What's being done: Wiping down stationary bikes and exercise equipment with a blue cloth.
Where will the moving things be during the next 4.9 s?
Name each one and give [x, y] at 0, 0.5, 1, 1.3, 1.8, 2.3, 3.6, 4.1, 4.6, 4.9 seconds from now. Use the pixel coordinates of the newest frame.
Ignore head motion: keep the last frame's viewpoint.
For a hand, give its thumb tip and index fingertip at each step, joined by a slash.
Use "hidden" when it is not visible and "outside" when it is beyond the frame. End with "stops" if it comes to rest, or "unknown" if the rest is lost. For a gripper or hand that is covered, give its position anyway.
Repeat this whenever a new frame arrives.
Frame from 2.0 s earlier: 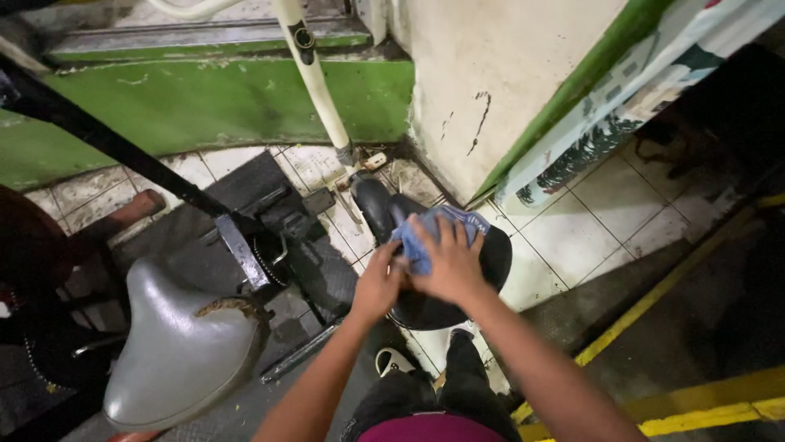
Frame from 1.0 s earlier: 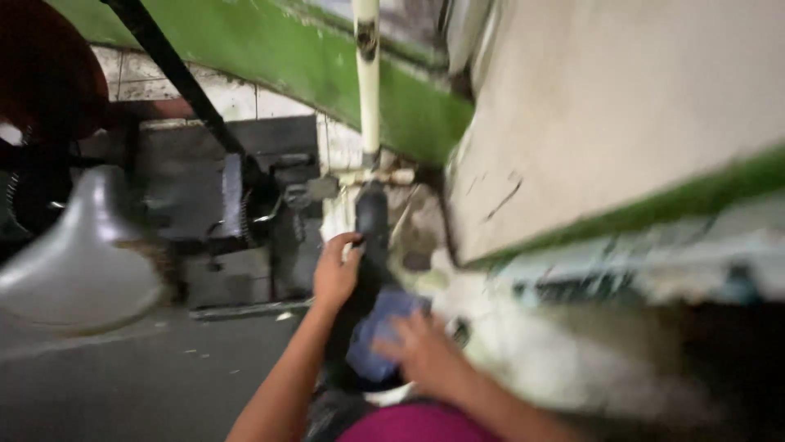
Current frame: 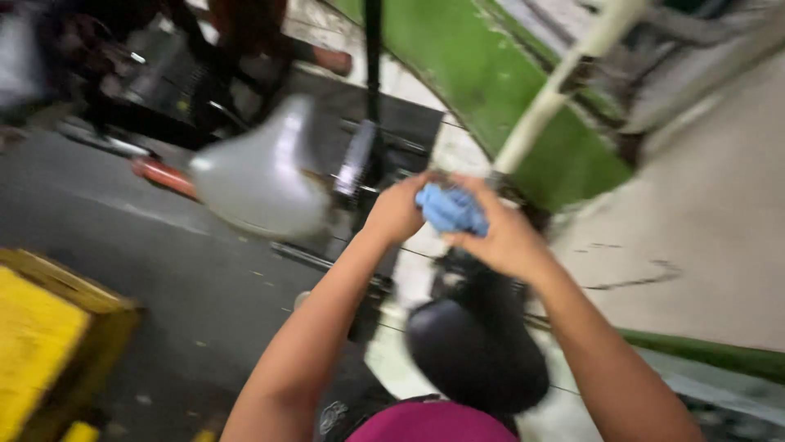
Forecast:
blue cloth: [451, 209] [285, 186] [297, 158] [313, 192] [320, 164] [393, 54] [331, 123] [317, 102] [323, 97] [345, 20]
left hand: [429, 204]/[438, 175] [268, 162]/[266, 151] [266, 156]/[269, 148] [271, 157]/[275, 145] [283, 141]/[276, 133] [346, 46]/[349, 42] [279, 140]/[287, 119] [299, 120]/[309, 101] [309, 106]/[329, 89] [299, 3]/outside
right hand: [443, 245]/[454, 184] [277, 232]/[259, 184] [295, 190]/[291, 142] [309, 224]/[308, 179] [325, 198]/[315, 149] [380, 66]/[401, 33] [317, 151]/[325, 107] [307, 118]/[325, 77] [314, 112]/[339, 84] [327, 30]/[367, 16]

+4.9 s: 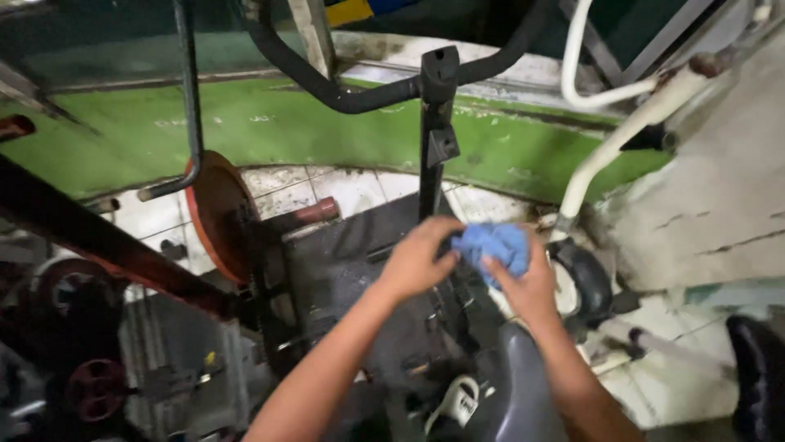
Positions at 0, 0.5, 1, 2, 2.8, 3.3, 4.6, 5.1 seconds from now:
blue cloth: [493, 248] [460, 44] [554, 2] [445, 60] [461, 47] outside [433, 56] [523, 81]
left hand: [454, 263]/[460, 233] outside [422, 9]/[453, 7] [403, 11]/[440, 12] [409, 5]/[444, 19] [425, 48]/[450, 54] [406, 44]/[420, 36] [427, 51]/[430, 19]
right hand: [484, 267]/[512, 234] [452, 59]/[502, 9] outside [435, 69]/[463, 39] [453, 67]/[472, 34] [449, 9]/outside [427, 76]/[458, 37] [537, 83]/[537, 77]

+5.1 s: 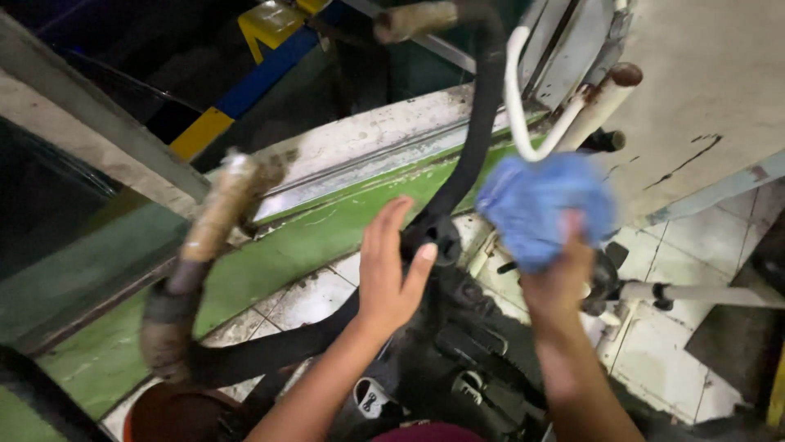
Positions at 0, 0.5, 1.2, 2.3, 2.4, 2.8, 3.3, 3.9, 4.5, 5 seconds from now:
blue cloth: [543, 206] [490, 268] [522, 268] [221, 246] [230, 267] [151, 339] [360, 358] [382, 347] [508, 367] [484, 325]
left hand: [434, 247]/[413, 202] [443, 241]/[449, 227] [447, 245]/[456, 235] [68, 362]/[105, 249] [57, 357]/[105, 251] [114, 325]/[168, 257] [234, 340]/[266, 293] [244, 389]/[197, 337] [431, 366]/[428, 329] [475, 259]/[475, 229]
right hand: [570, 212]/[553, 192] [502, 279]/[499, 241] [523, 289]/[538, 253] [251, 289]/[189, 254] [265, 324]/[185, 298] [177, 406]/[154, 351] [385, 406]/[347, 383] [422, 385]/[361, 372] [527, 400]/[524, 335] [496, 367]/[495, 319]

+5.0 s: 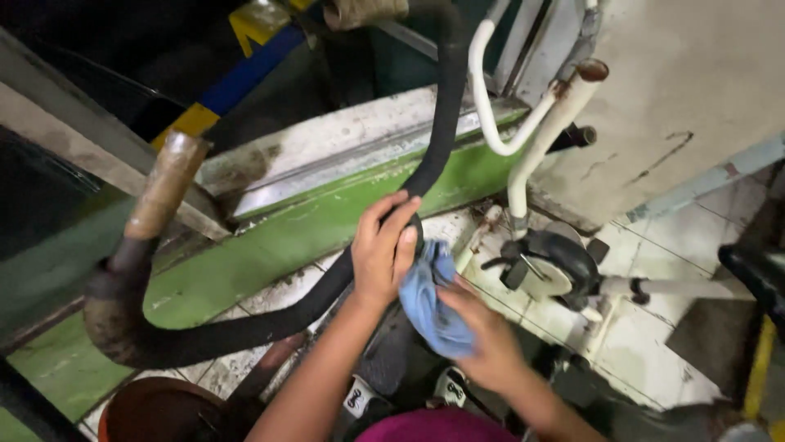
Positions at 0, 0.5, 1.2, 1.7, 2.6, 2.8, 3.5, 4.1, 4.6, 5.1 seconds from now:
blue cloth: [433, 298] [464, 266] [497, 196] [477, 220] [385, 230] [427, 227] [365, 212] [352, 191] [373, 184] [543, 66]
left hand: [411, 225]/[413, 197] [418, 211]/[412, 184] [412, 204]/[402, 177] [417, 207]/[407, 178] [356, 233]/[375, 210] [376, 225]/[384, 205] [363, 228]/[376, 209] [359, 217]/[369, 191] [380, 206]/[388, 191] [467, 186]/[443, 137]
right hand: [445, 340]/[441, 291] [464, 278]/[461, 241] [495, 217]/[498, 171] [482, 251]/[480, 206] [408, 274]/[385, 223] [430, 274]/[432, 217] [380, 263]/[369, 206] [369, 229]/[360, 171] [397, 219]/[379, 173] [572, 98]/[563, 42]

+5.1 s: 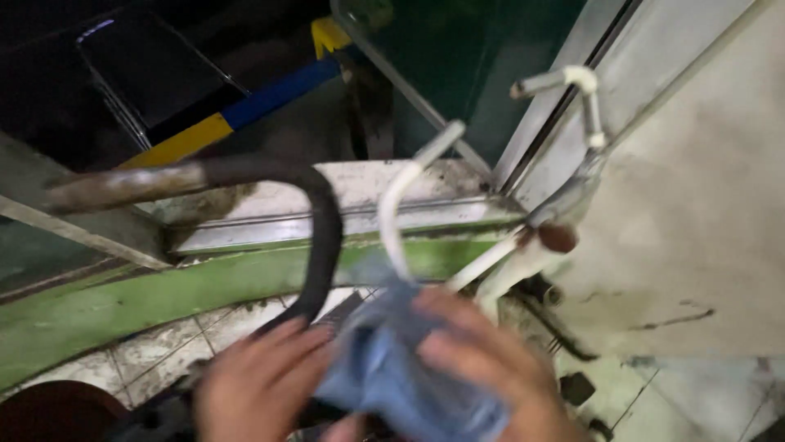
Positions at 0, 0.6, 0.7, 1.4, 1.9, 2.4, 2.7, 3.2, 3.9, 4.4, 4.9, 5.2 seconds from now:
blue cloth: [405, 366] [609, 195] [617, 166] [487, 129] [453, 110] [448, 197] [395, 224] [451, 398] [479, 375] [531, 352] [507, 336] [525, 339]
left hand: [344, 414]/[327, 351] [500, 266]/[511, 229] [508, 274]/[517, 244] [461, 199]/[457, 173] [407, 195]/[390, 168] [420, 206]/[387, 166] [344, 207]/[371, 181] [409, 302]/[387, 283] [450, 328]/[450, 303] [507, 371]/[495, 321] [452, 333]/[426, 288] [487, 341]/[460, 288]
right hand: [431, 421]/[431, 346] [618, 200]/[615, 183] [622, 184]/[635, 155] [492, 152]/[502, 104] [445, 130]/[458, 96] [438, 243]/[424, 223] [390, 259]/[382, 218] [454, 399]/[436, 384] [507, 378]/[483, 351] [592, 295]/[541, 292] [580, 330]/[571, 311] [635, 326]/[594, 292]

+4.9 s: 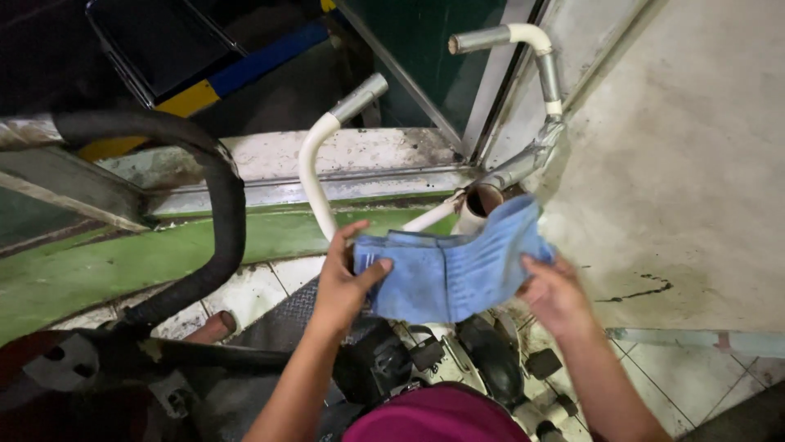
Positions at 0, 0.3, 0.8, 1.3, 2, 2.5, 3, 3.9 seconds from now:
blue cloth: [450, 270] [456, 269] [468, 279] [474, 269] [502, 197] [501, 203] [500, 209] [552, 254]
left hand: [390, 265]/[368, 224] [414, 268]/[391, 219] [422, 279]/[394, 223] [425, 266]/[400, 223] [451, 224]/[460, 166] [445, 218]/[465, 167] [447, 217]/[463, 166] [466, 245]/[476, 204]
right hand: [524, 265]/[520, 248] [564, 255]/[534, 225] [533, 278]/[502, 257] [520, 277]/[524, 251] [501, 206]/[542, 171] [466, 228]/[508, 184] [484, 225]/[515, 182] [544, 272]/[557, 229]

